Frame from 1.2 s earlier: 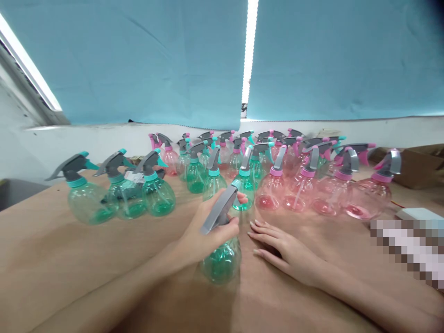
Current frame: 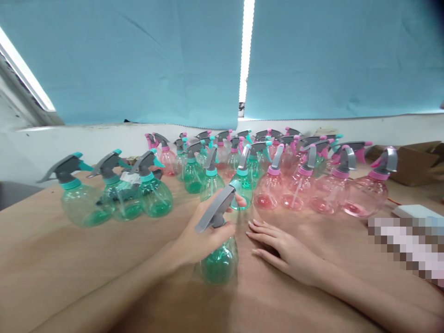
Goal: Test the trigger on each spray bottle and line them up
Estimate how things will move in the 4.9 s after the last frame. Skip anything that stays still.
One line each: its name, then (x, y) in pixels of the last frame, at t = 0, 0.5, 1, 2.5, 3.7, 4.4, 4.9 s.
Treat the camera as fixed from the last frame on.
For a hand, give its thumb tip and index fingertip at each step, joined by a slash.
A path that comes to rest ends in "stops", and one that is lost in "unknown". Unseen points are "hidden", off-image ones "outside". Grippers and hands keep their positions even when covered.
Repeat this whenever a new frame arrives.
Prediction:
left hand: (231, 227)/(242, 208) (234, 225)/(244, 194) (232, 228)/(243, 197) (231, 227)/(238, 215) (233, 222)/(239, 200) stops

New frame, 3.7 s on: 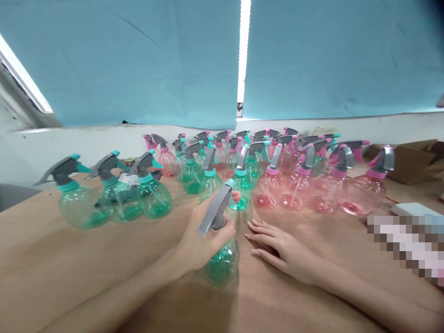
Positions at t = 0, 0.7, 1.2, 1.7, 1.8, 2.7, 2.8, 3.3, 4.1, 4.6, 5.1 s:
left hand: (232, 222)/(238, 200) (232, 221)/(238, 201) (233, 221)/(238, 200) (232, 226)/(239, 212) (231, 226)/(237, 214) (232, 223)/(241, 203) (232, 222)/(241, 202) (232, 224)/(240, 197) (233, 223)/(240, 196) (230, 221)/(235, 195) (230, 222)/(232, 214)

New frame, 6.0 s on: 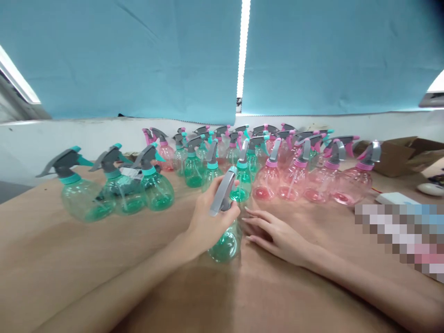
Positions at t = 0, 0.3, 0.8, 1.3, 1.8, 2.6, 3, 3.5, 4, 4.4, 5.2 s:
green spray bottle with grey trigger head: (223, 229) (217, 232) (186, 229) (178, 208) (179, 197) (185, 189) (185, 187) stops
left hand: (234, 204)/(237, 181) (228, 209)/(234, 182) (193, 205)/(193, 179) (154, 218)/(156, 207) (164, 221)/(162, 209) (163, 221)/(164, 209) (164, 222)/(165, 210) (164, 221)/(163, 208) (164, 221)/(164, 209) (164, 220)/(164, 208) (170, 221)/(171, 212)
right hand: (252, 237)/(243, 223) (249, 243)/(231, 219) (175, 253)/(184, 217) (170, 218)/(185, 193) (167, 204)/(186, 187) (174, 196)/(191, 177) (175, 193)/(191, 171) (177, 195)/(193, 169) (181, 196)/(193, 172) (179, 198)/(191, 173) (205, 184)/(220, 164)

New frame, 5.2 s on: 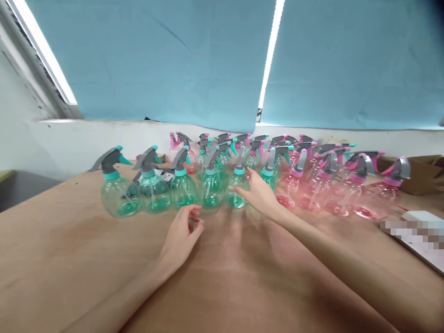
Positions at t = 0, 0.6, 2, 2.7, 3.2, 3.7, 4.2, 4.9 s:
green spray bottle with grey trigger head: (238, 185) (240, 193) (260, 235) (264, 231) stops
left hand: (200, 220)/(200, 211) (208, 221)/(207, 214) (267, 209)/(272, 195) (270, 208)/(269, 201) (267, 207)/(269, 204) (269, 206)/(275, 194) (270, 206)/(276, 191) (271, 206)/(275, 187)
right hand: (233, 187)/(246, 169) (232, 196)/(243, 181) (271, 269)/(261, 224) (277, 270)/(257, 228) (275, 267)/(257, 228) (276, 263)/(257, 230) (273, 258)/(257, 230) (269, 247)/(260, 227)

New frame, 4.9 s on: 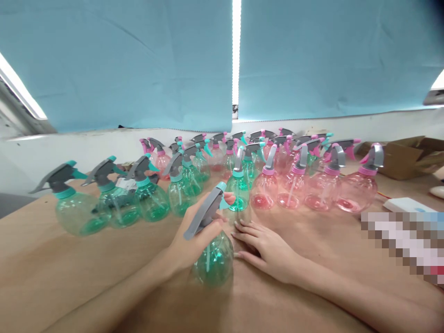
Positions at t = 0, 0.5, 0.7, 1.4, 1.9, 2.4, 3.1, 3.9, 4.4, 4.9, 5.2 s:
left hand: (223, 218)/(232, 195) (224, 218)/(233, 199) (224, 218)/(233, 198) (224, 218)/(233, 200) (224, 219)/(234, 201) (221, 223)/(230, 212) (221, 219)/(230, 198) stops
right hand: (237, 258)/(231, 234) (240, 247)/(235, 230) stops

